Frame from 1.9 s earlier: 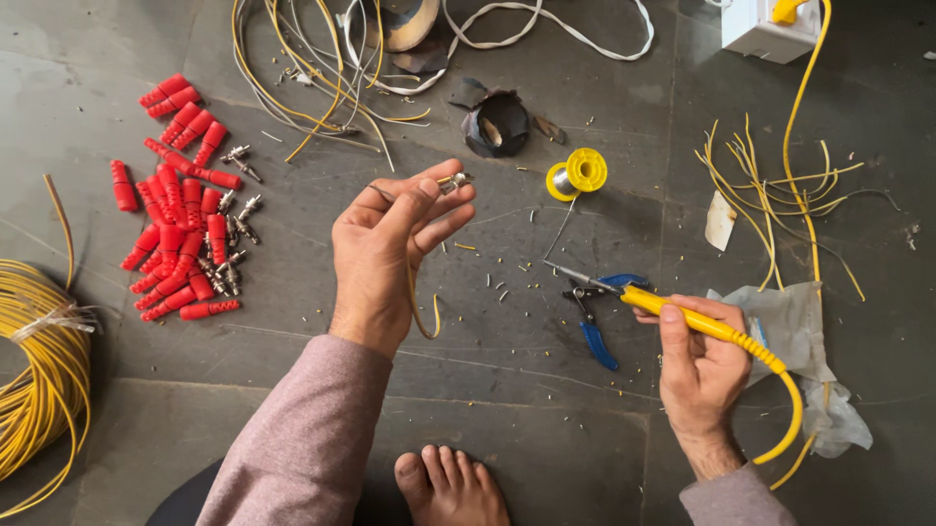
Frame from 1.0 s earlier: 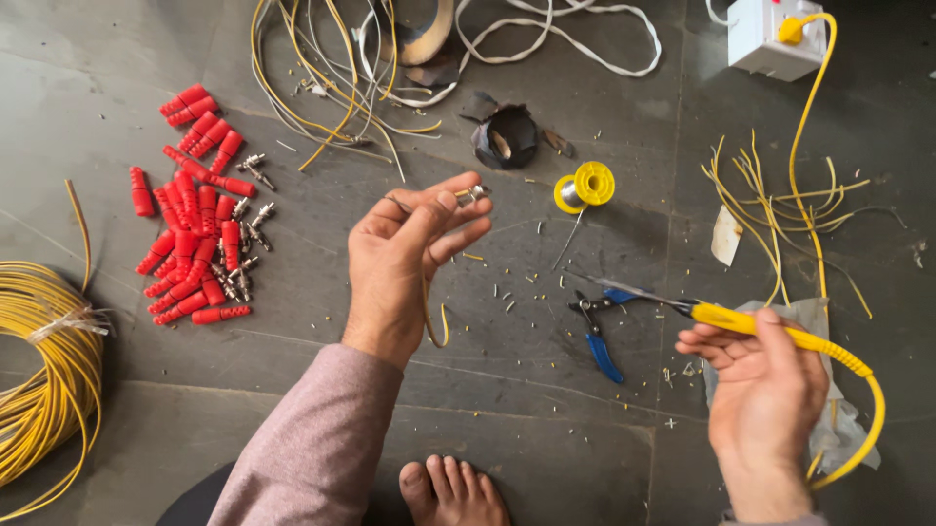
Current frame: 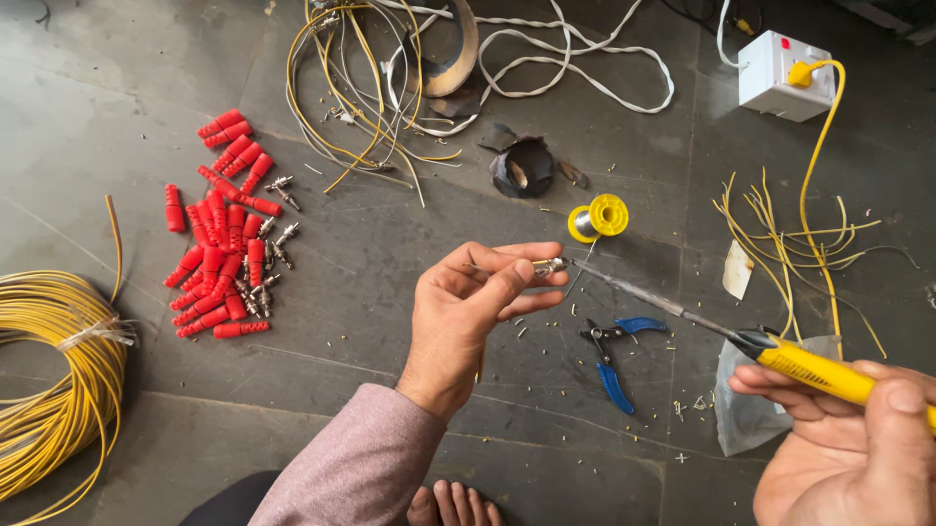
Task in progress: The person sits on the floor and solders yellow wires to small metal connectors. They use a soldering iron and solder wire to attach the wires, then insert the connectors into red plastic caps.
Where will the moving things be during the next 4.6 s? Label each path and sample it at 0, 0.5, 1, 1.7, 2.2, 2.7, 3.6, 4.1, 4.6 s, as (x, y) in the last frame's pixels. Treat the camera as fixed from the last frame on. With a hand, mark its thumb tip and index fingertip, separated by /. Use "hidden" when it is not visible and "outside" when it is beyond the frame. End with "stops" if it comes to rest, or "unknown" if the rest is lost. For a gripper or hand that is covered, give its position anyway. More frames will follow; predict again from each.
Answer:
yellow soldering iron: (782, 359) (767, 362) (762, 360) (752, 389) (747, 399) (745, 404) stops
right hand: (905, 403)/(852, 382) (879, 408)/(836, 396) (873, 406)/(829, 397) (851, 430)/(842, 412) (839, 454)/(811, 414) (840, 453)/(797, 423) (843, 446)/(793, 418) (837, 447)/(787, 417) (843, 451)/(784, 418)

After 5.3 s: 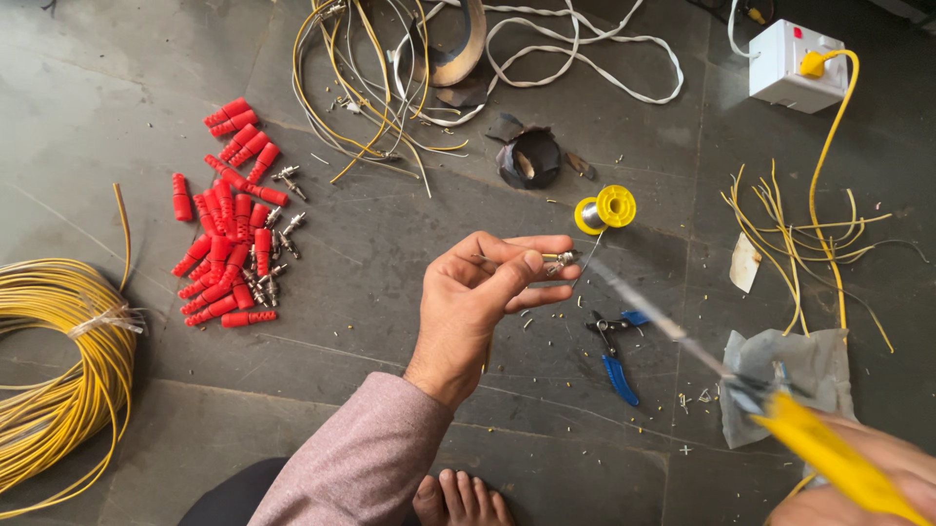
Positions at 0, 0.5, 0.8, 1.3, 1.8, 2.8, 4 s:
yellow soldering iron: (793, 425) (911, 346) (913, 341) (904, 336) (869, 332) (858, 340) (838, 329)
short yellow wire with metal connector: (540, 259) (543, 261) (542, 261) (564, 290) (558, 283) (498, 229) (568, 307)
left hand: (528, 253)/(528, 268) (530, 256)/(528, 270) (529, 255)/(526, 270) (547, 286)/(542, 294) (542, 282)/(543, 286) (494, 231)/(499, 229) (547, 302)/(554, 300)
right hand: (866, 460)/(783, 430) (890, 429)/(808, 404) (935, 453)/(870, 385) (929, 429)/(882, 373) (902, 425)/(860, 362) (911, 434)/(848, 372) (844, 385)/(843, 347)

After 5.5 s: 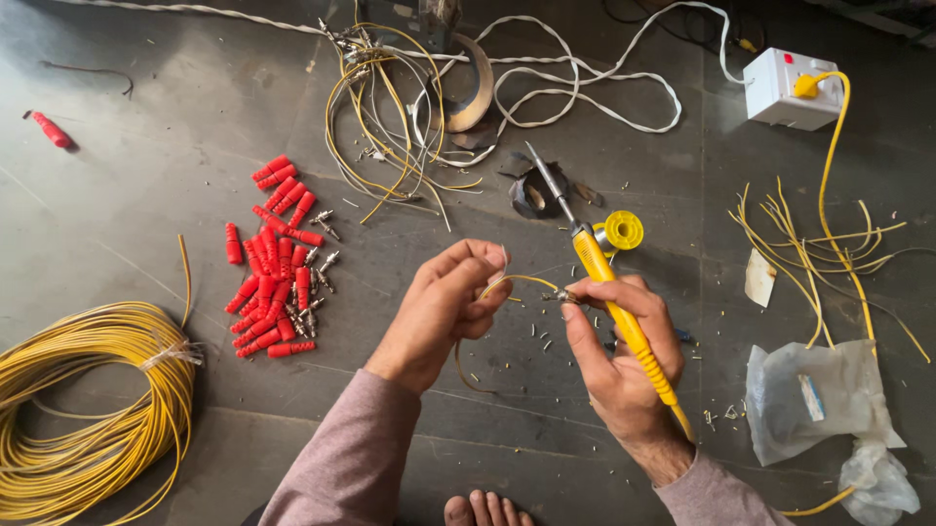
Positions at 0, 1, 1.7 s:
yellow soldering iron: (597, 266) (502, 304) (515, 295)
short yellow wire with metal connector: (515, 279) (461, 316) (451, 321)
left hand: (493, 258)/(505, 262) (457, 321)/(453, 313) (449, 320)/(447, 315)
right hand: (569, 314)/(595, 285) (489, 334)/(496, 322) (482, 329)/(494, 308)

